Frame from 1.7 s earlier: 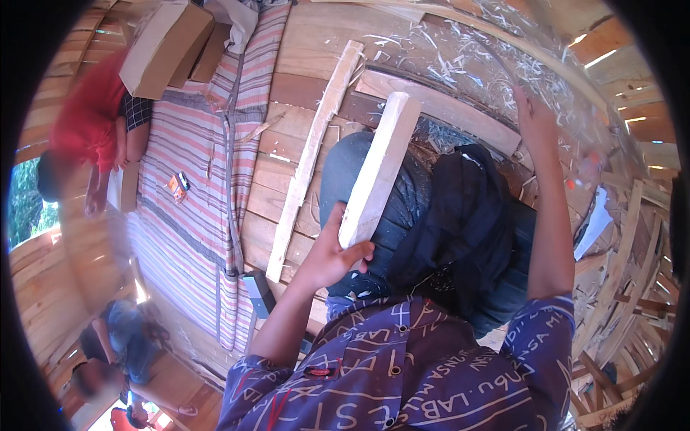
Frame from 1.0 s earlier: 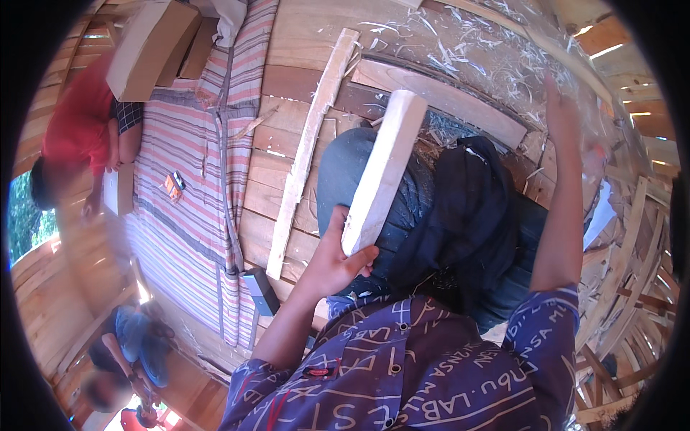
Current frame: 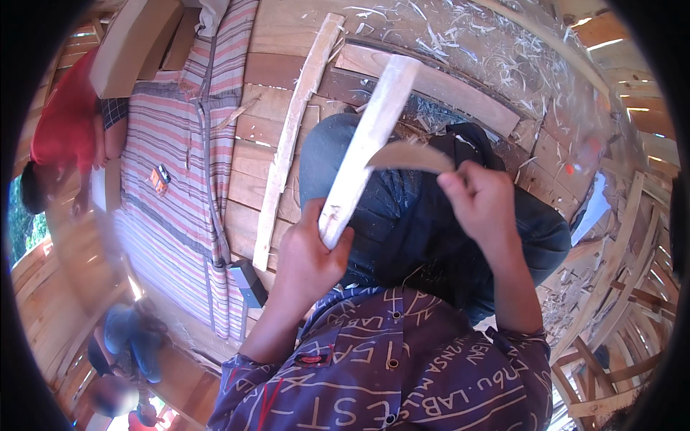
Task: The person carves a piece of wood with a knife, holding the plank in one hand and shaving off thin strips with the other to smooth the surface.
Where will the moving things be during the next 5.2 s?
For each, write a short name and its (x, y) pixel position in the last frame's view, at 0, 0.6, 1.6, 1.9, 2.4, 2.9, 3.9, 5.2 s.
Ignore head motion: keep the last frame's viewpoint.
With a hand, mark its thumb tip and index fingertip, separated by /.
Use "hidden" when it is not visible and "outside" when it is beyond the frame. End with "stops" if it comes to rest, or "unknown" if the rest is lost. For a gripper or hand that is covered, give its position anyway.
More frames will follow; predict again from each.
short pale wooden plank: (369, 151) (379, 168) (345, 138) (307, 158) (355, 174) (381, 152) (374, 142) (367, 136)
curved-blade knife: (420, 157) (572, 57) (528, 139) (462, 144) (492, 116) (396, 168) (406, 111) (414, 99)
left hand: (347, 231)/(334, 206) (344, 239)/(337, 223) (351, 197)/(366, 204) (370, 187)/(381, 158) (298, 254)/(278, 226) (346, 222)/(330, 197) (360, 225)/(342, 201) (361, 223)/(343, 189)
right hand: (437, 174)/(465, 189) (561, 70)/(556, 99) (529, 153)/(524, 183) (418, 200)/(437, 208) (438, 174)/(470, 179) (420, 195)/(435, 204) (423, 127)/(462, 126) (431, 110)/(468, 110)

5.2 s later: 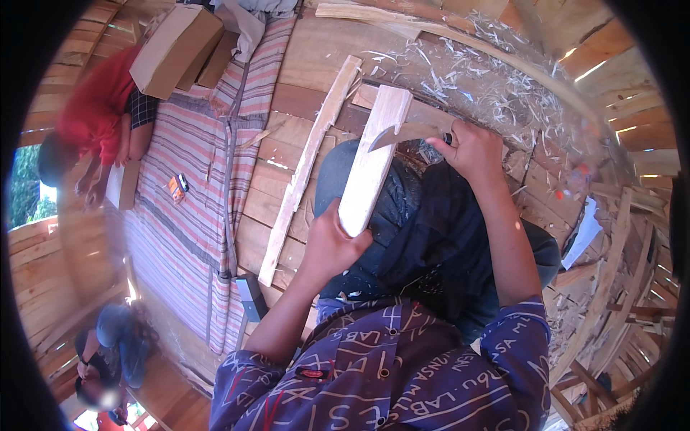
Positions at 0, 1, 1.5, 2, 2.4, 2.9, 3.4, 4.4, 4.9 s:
curved-blade knife: (414, 130) (419, 115) (425, 107) (522, 60) (488, 142) (380, 153) (392, 136) (419, 104) (503, 133)
left hand: (365, 233)/(352, 205) (368, 231)/(357, 204) (366, 232)/(355, 205) (362, 232)/(354, 211) (357, 238)/(358, 217) (359, 234)/(358, 216) (360, 236)/(360, 216) (357, 238)/(358, 218) (349, 235)/(354, 216)
right hand: (428, 140)/(459, 140) (426, 136)/(460, 137) (430, 123)/(462, 128) (510, 79)/(518, 110) (483, 152)/(480, 176) (403, 151)/(437, 146) (405, 154)/(439, 159) (450, 102)/(474, 111) (507, 149)/(506, 167)

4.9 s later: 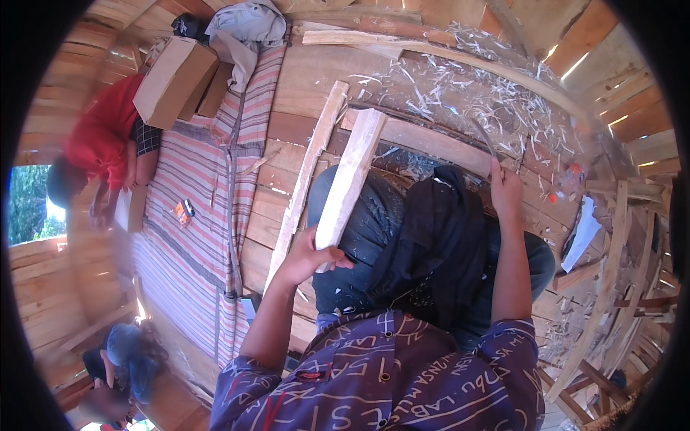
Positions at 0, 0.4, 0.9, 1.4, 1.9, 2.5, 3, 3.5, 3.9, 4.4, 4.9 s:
short pale wooden plank: (348, 185) (373, 158) (389, 181) (411, 197) (426, 200) (347, 184) (348, 188) (359, 194) (362, 194) (359, 192) (359, 198)
curved-blade knife: (487, 143) (481, 138) (520, 151) (527, 149) (530, 148) (404, 178) (353, 197) (492, 110) (367, 211) (393, 149) (363, 182)
left hand: (338, 254)/(343, 235) (402, 236)/(416, 219) (480, 189)/(466, 159) (454, 212)/(451, 175) (364, 245)/(363, 218) (343, 249)/(342, 245) (346, 250)/(350, 244) (355, 264)/(361, 254) (367, 263)/(365, 255) (364, 257)/(366, 249) (362, 264)/(363, 253)
right hand: (491, 159)/(493, 176) (489, 154)/(490, 169) (477, 185)/(480, 189) (487, 172)/(494, 179) (491, 166)/(499, 175) (421, 196)/(420, 209) (370, 205)/(402, 198) (496, 121)/(508, 143) (378, 215)/(414, 204) (407, 157)/(440, 154) (383, 182)/(419, 174)

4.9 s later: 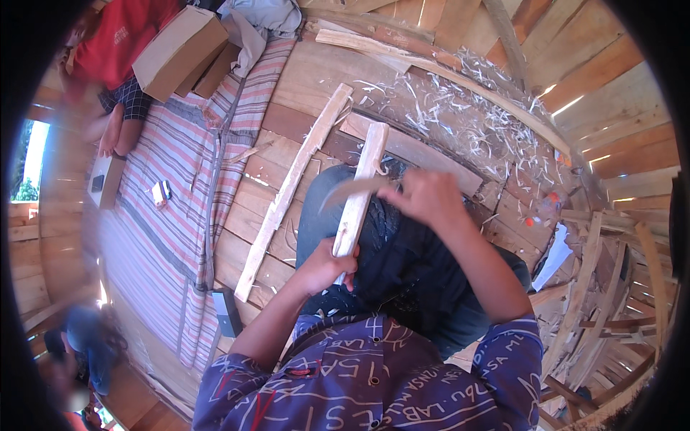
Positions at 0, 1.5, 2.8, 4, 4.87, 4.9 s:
short pale wooden plank: (360, 200) (359, 213) (360, 198) (368, 221) (355, 208) (359, 210)
curved-blade knife: (364, 185) (493, 141) (397, 146) (450, 186) (399, 149) (408, 136)
left hand: (356, 265)/(357, 255) (347, 281)/(353, 269) (348, 266)/(360, 255) (351, 265)/(353, 272) (346, 277)/(351, 263) (347, 283)/(351, 268)
right hand: (386, 187)/(419, 185) (495, 149)/(497, 177) (402, 154)/(431, 156) (455, 190)/(464, 208) (413, 144)/(435, 160) (443, 137)/(455, 156)

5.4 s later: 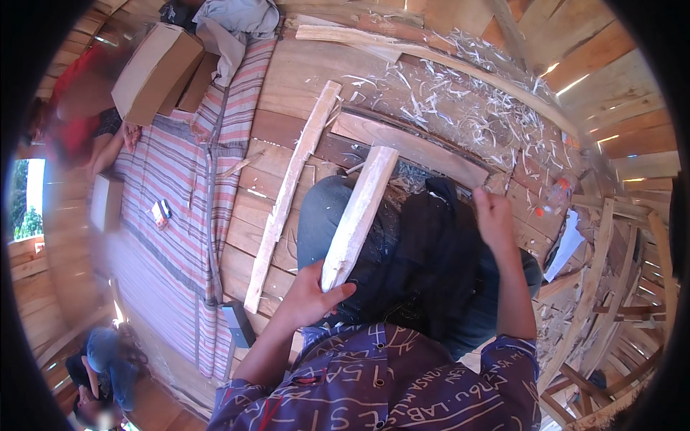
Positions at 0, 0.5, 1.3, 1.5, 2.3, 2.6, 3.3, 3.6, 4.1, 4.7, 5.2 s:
short pale wooden plank: (359, 218) (357, 211) (361, 225) (355, 221) (349, 212) (352, 208) (348, 211) (351, 228) (344, 225) (346, 238) (356, 225)
curved-blade knife: (466, 183) (367, 210) (553, 164) (453, 189) (377, 194) (392, 180) (363, 196) (561, 108) (358, 204) (586, 139) (463, 214)
left hand: (354, 286)/(345, 277) (347, 282)/(337, 252) (352, 291)/(339, 278) (344, 284)/(334, 287) (338, 286)/(337, 282) (340, 282)/(339, 278) (338, 282)/(337, 282) (341, 296)/(339, 291) (337, 289)/(335, 287) (335, 303)/(336, 294) (354, 293)/(348, 288)
right hand: (474, 190)/(480, 211) (382, 219)/(417, 212) (551, 167)/(550, 194) (465, 198)/(475, 219) (390, 200)/(426, 186) (403, 187)/(439, 181) (384, 201)/(422, 194) (557, 112)/(551, 136) (379, 218)/(413, 216) (582, 146)/(572, 169) (477, 212)/(466, 235)

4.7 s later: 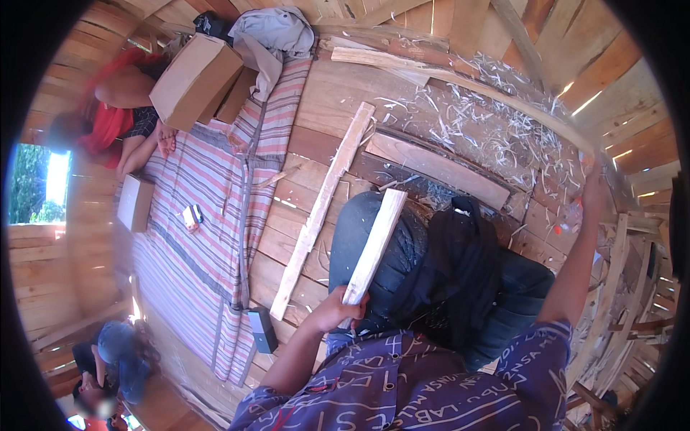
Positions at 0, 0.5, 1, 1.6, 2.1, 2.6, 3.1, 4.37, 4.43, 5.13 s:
short pale wooden plank: (374, 252) (384, 239) (414, 212) (415, 236) (428, 249) (380, 199) (385, 205) (381, 199) (382, 200) (375, 217)
curved-blade knife: (595, 151) (482, 229) (483, 248) (532, 243) (537, 210) (388, 224) (422, 151) (384, 231) (384, 231) (434, 205)
left hand: (362, 313)/(362, 305) (381, 301)/(375, 298) (447, 284)/(443, 268) (407, 273)/(404, 243) (362, 269)/(363, 236) (363, 260)/(343, 240) (372, 267)/(356, 243) (388, 265)/(376, 244) (387, 266)/(374, 243) (379, 276)/(377, 267)
right hand: (591, 158)/(584, 182) (495, 227)/(485, 249) (461, 272)/(461, 287) (494, 268)/(496, 268) (489, 244)/(506, 253) (412, 240)/(427, 253) (430, 170)/(455, 178) (400, 239)/(431, 231) (400, 236)/(432, 226) (453, 218)/(468, 230)

